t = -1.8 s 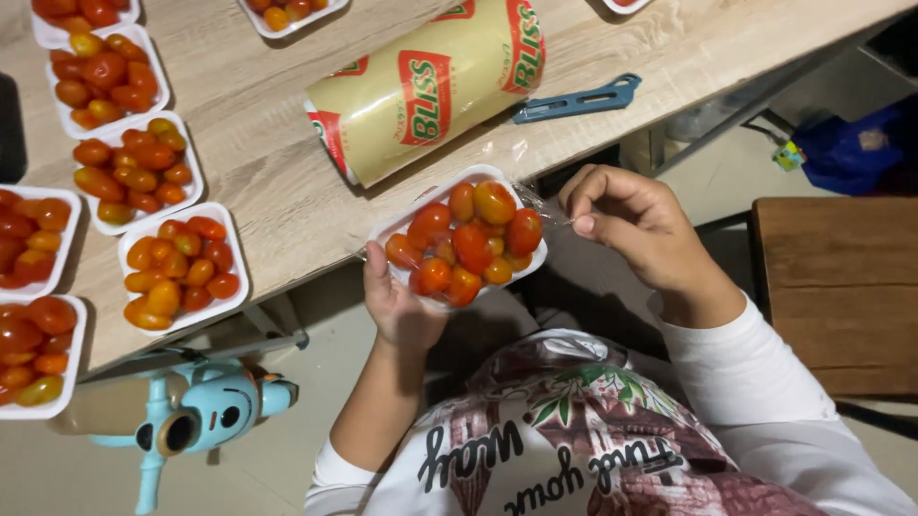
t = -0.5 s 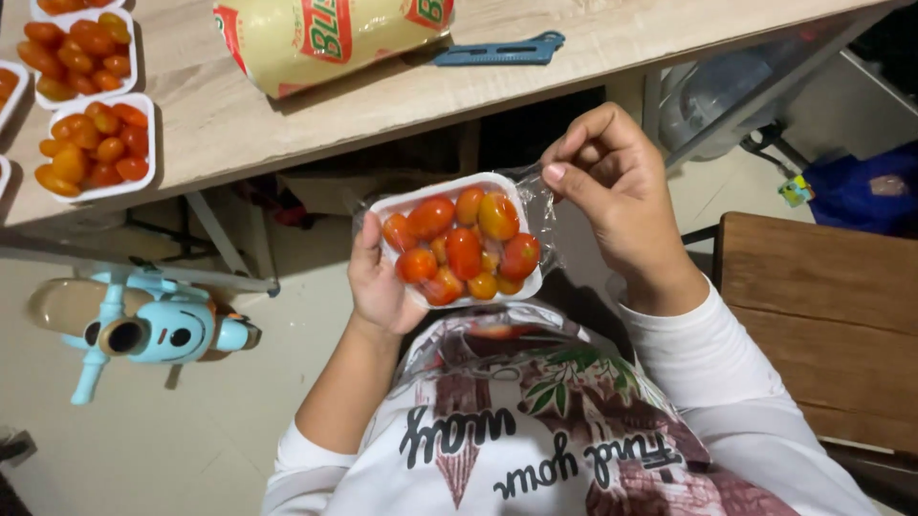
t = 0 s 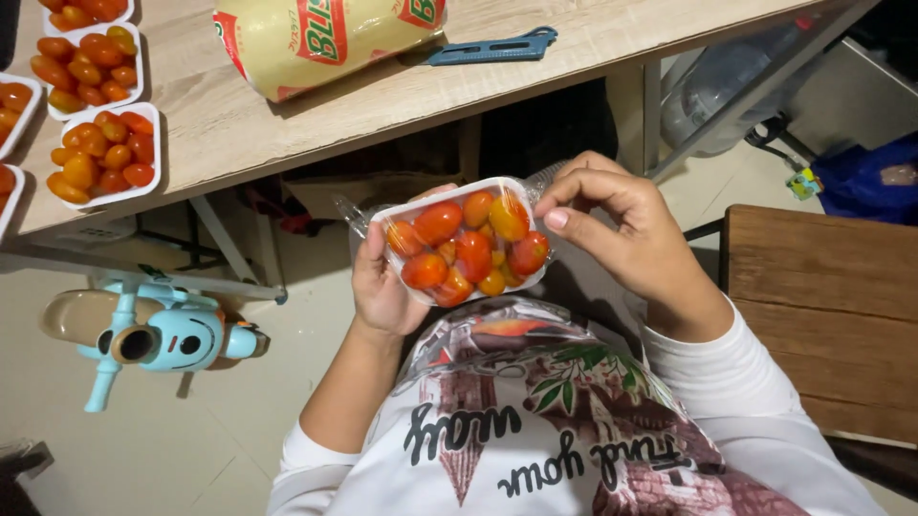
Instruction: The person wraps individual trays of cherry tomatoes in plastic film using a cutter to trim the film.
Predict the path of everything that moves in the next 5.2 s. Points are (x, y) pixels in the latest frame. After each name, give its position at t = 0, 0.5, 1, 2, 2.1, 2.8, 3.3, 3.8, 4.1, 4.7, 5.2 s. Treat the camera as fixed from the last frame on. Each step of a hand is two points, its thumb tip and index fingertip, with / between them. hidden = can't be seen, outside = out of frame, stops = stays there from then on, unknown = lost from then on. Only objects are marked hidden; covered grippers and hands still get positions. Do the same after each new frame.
white tray of red and yellow cherry tomatoes in film: (462, 244) (455, 233) (450, 225) (459, 236) (458, 233) (445, 226) (447, 227) stops
left hand: (370, 223)/(450, 186) (375, 210)/(444, 187) (374, 194)/(441, 186) (386, 195)/(456, 190) (383, 192)/(452, 187) (367, 190)/(430, 185) (362, 199)/(429, 187) (369, 194)/(439, 186) (374, 189)/(444, 184) stops
right hand: (543, 215)/(537, 213) (560, 186)/(556, 193) (556, 179)/(556, 165) (556, 197)/(557, 204) (558, 191)/(554, 200) (544, 177)/(542, 193) (546, 184)/(541, 194) (530, 230)/(525, 204) (529, 234)/(527, 209) (528, 234)/(524, 197) (517, 230)/(523, 206)

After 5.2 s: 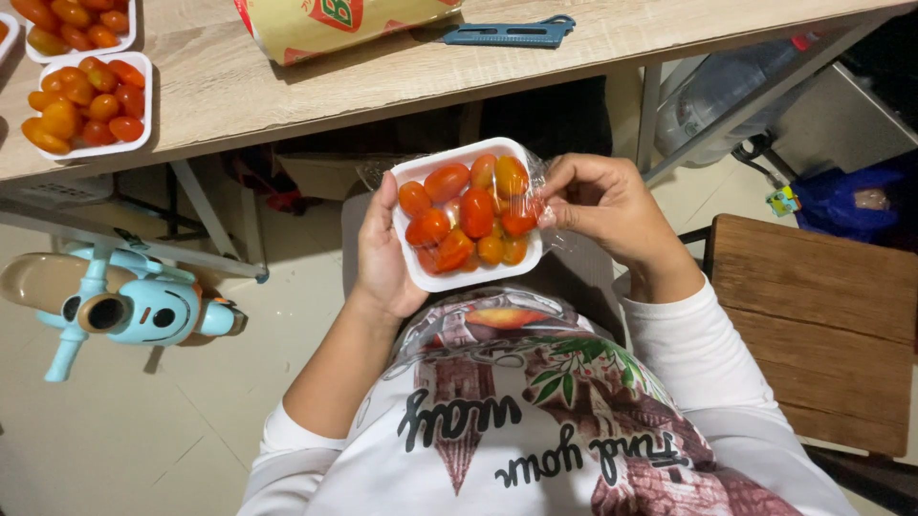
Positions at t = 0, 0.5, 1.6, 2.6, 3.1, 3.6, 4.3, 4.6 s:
white tray of red and yellow cherry tomatoes in film: (465, 214) (467, 218) (470, 195) (467, 198) (473, 197) (485, 204) (519, 194) (512, 211)
left hand: (389, 166)/(462, 166) (395, 167)/(466, 166) (397, 156)/(461, 156) (389, 171)/(444, 157) (384, 170)/(455, 156) (393, 163)/(478, 149) (444, 156)/(482, 144) (428, 176)/(474, 142)
right hand: (528, 220)/(535, 197) (528, 201)/(530, 201) (555, 143)/(543, 154) (560, 93)/(535, 121) (542, 110)/(543, 123) (499, 140)/(504, 147) (512, 163)/(505, 168) (523, 164)/(509, 164)

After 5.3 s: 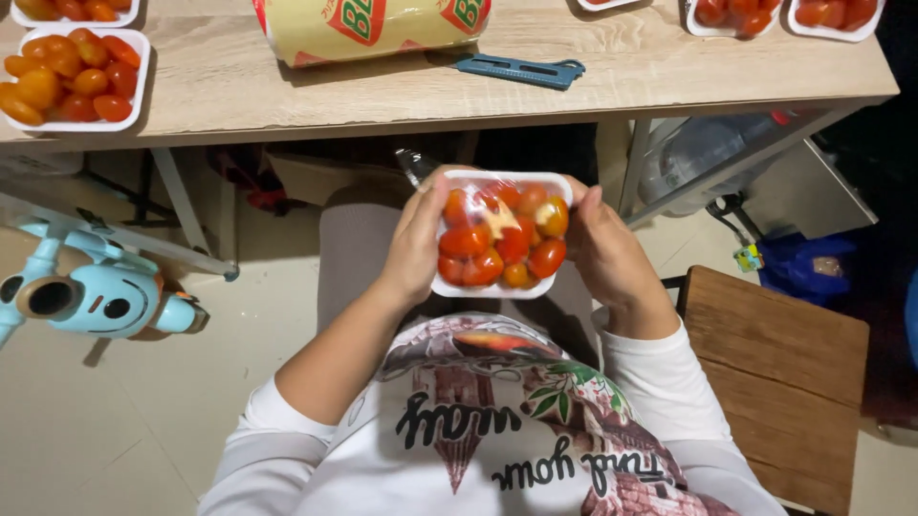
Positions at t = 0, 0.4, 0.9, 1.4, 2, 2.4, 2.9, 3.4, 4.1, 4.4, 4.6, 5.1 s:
white tray of red and yellow cherry tomatoes in film: (501, 234) (506, 197) (447, 181) (445, 198) (451, 203) (451, 209) (452, 209) (452, 209) (439, 224) (445, 239) (440, 241) (435, 246)
left hand: (444, 189)/(483, 181) (381, 166)/(452, 146) (352, 181)/(420, 159) (361, 174)/(414, 169) (365, 175)/(420, 177) (372, 180)/(423, 181) (370, 180)/(421, 182) (368, 172)/(419, 182) (358, 187)/(417, 183) (374, 195)/(427, 195) stops
right hand: (591, 182)/(522, 177) (575, 179)/(545, 169) (485, 247)/(490, 201) (524, 204)/(531, 192) (550, 188)/(547, 199) (538, 198)/(537, 208) (543, 200)/(541, 209) (538, 205)/(538, 203) (560, 202)/(548, 192) (515, 225)/(530, 203) (541, 206)/(558, 194) (541, 213)/(550, 213)

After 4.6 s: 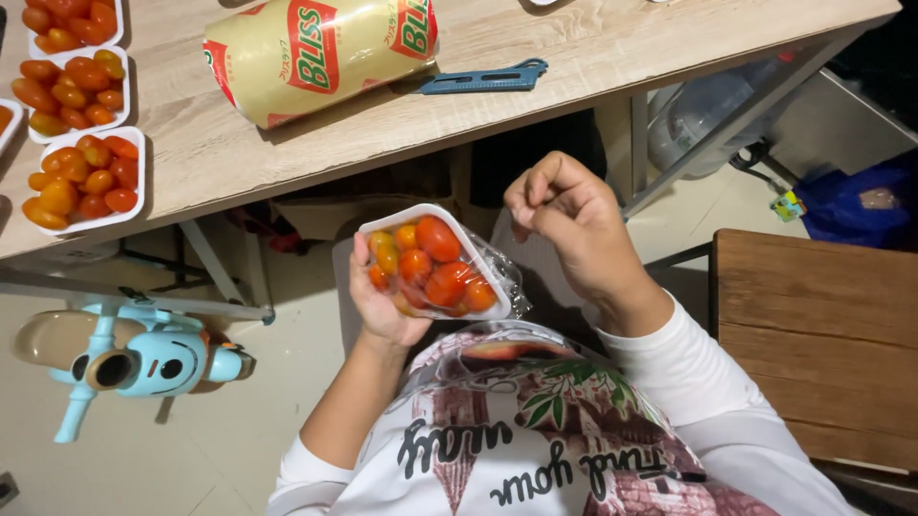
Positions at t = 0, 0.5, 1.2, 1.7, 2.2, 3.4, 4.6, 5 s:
white tray of red and yellow cherry tomatoes in film: (432, 264) (429, 268) (414, 255) (419, 264) (435, 255) (427, 263) (443, 253) (446, 249)
left hand: (357, 233)/(412, 221) (355, 235)/(412, 221) (334, 232)/(386, 214) (334, 245)/(376, 222) (358, 235)/(403, 229) (348, 253)/(392, 231) (369, 226)/(411, 234) (380, 225)/(417, 237)
right hand: (516, 215)/(529, 201) (517, 222)/(523, 221) (546, 232)/(541, 248) (482, 258)/(489, 262) (523, 217)/(525, 227) (505, 212)/(497, 220) (501, 204)/(499, 216) (526, 159)/(519, 179)

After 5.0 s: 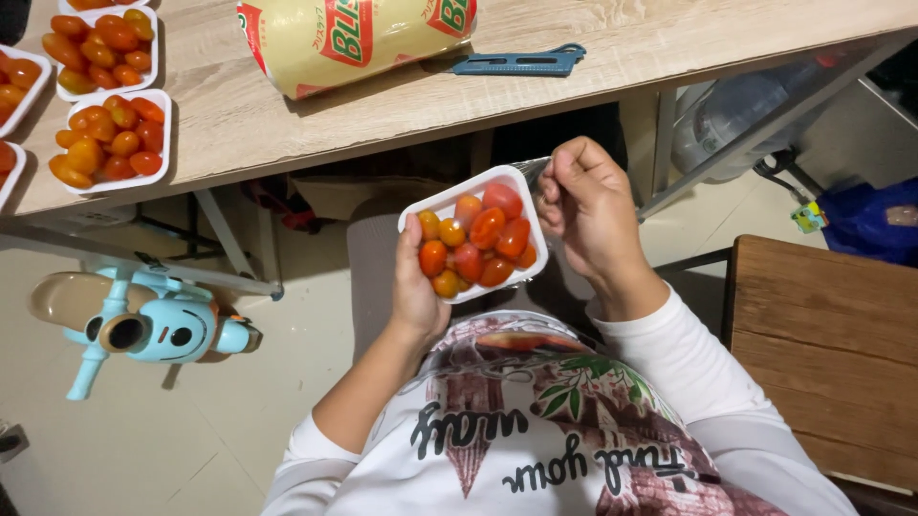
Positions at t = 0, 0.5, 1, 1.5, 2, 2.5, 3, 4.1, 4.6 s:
white tray of red and yellow cherry tomatoes in film: (472, 235) (474, 234) (503, 238) (506, 232) (509, 233) (497, 217) (498, 213) outside outside
left hand: (407, 205)/(443, 220) (400, 211)/(442, 221) (425, 190)/(487, 202) (440, 187)/(483, 195) (453, 188)/(491, 196) (419, 185)/(472, 184) (459, 229)/(466, 193) (249, 58)/(243, 33) (255, 59)/(260, 45)
right hand: (562, 147)/(553, 168) (568, 142)/(555, 157) (515, 191)/(514, 198) (521, 195)/(515, 202) (515, 199)/(505, 206) (528, 195)/(513, 201) (535, 195)/(506, 193) outside outside

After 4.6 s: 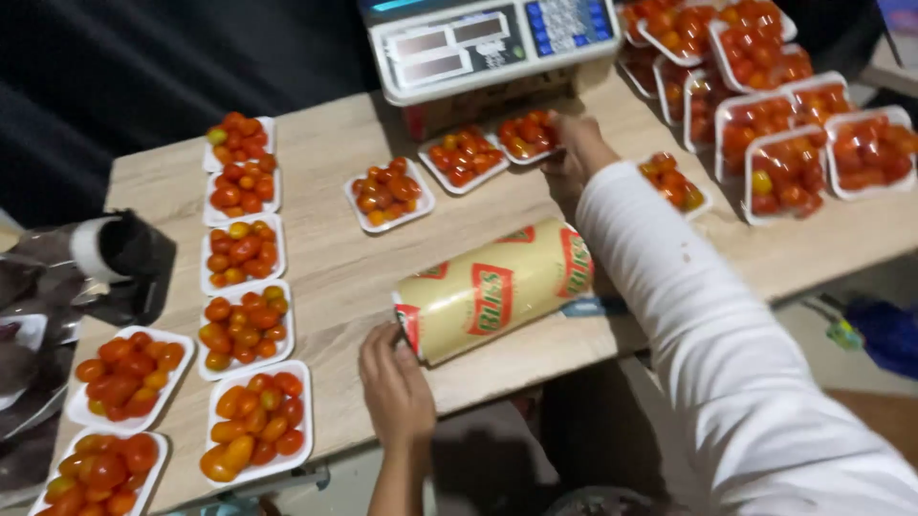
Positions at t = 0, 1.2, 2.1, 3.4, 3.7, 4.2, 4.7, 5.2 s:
white tray of red and yellow cherry tomatoes in film: (528, 136) (466, 270) (466, 270) (466, 270) (466, 270) (466, 270) (466, 270) hidden
white tray of mostly orange cherry tomatoes: (257, 423) (257, 423) (248, 426) (300, 466) (356, 502) (488, 500) (503, 514) (511, 489)
film-wrapped white tray of cherry tomatoes: (671, 188) (595, 154) (571, 212) stops
blue box cutter: (582, 307) (582, 307) (641, 271) (617, 306) stops
left hand: (400, 347)/(395, 324) (400, 357)/(394, 340) (273, 456)/(289, 467) outside/(289, 483) outside/(332, 491) outside/(472, 446) (487, 514)/(508, 455) (490, 510)/(516, 466)
right hand: (553, 109)/(557, 114) (588, 151)/(639, 95) (668, 239)/(659, 230) (667, 269)/(670, 247) (587, 354)/(585, 328) (460, 459)/(436, 447) (469, 463)/(460, 461) (562, 330)/(561, 315)

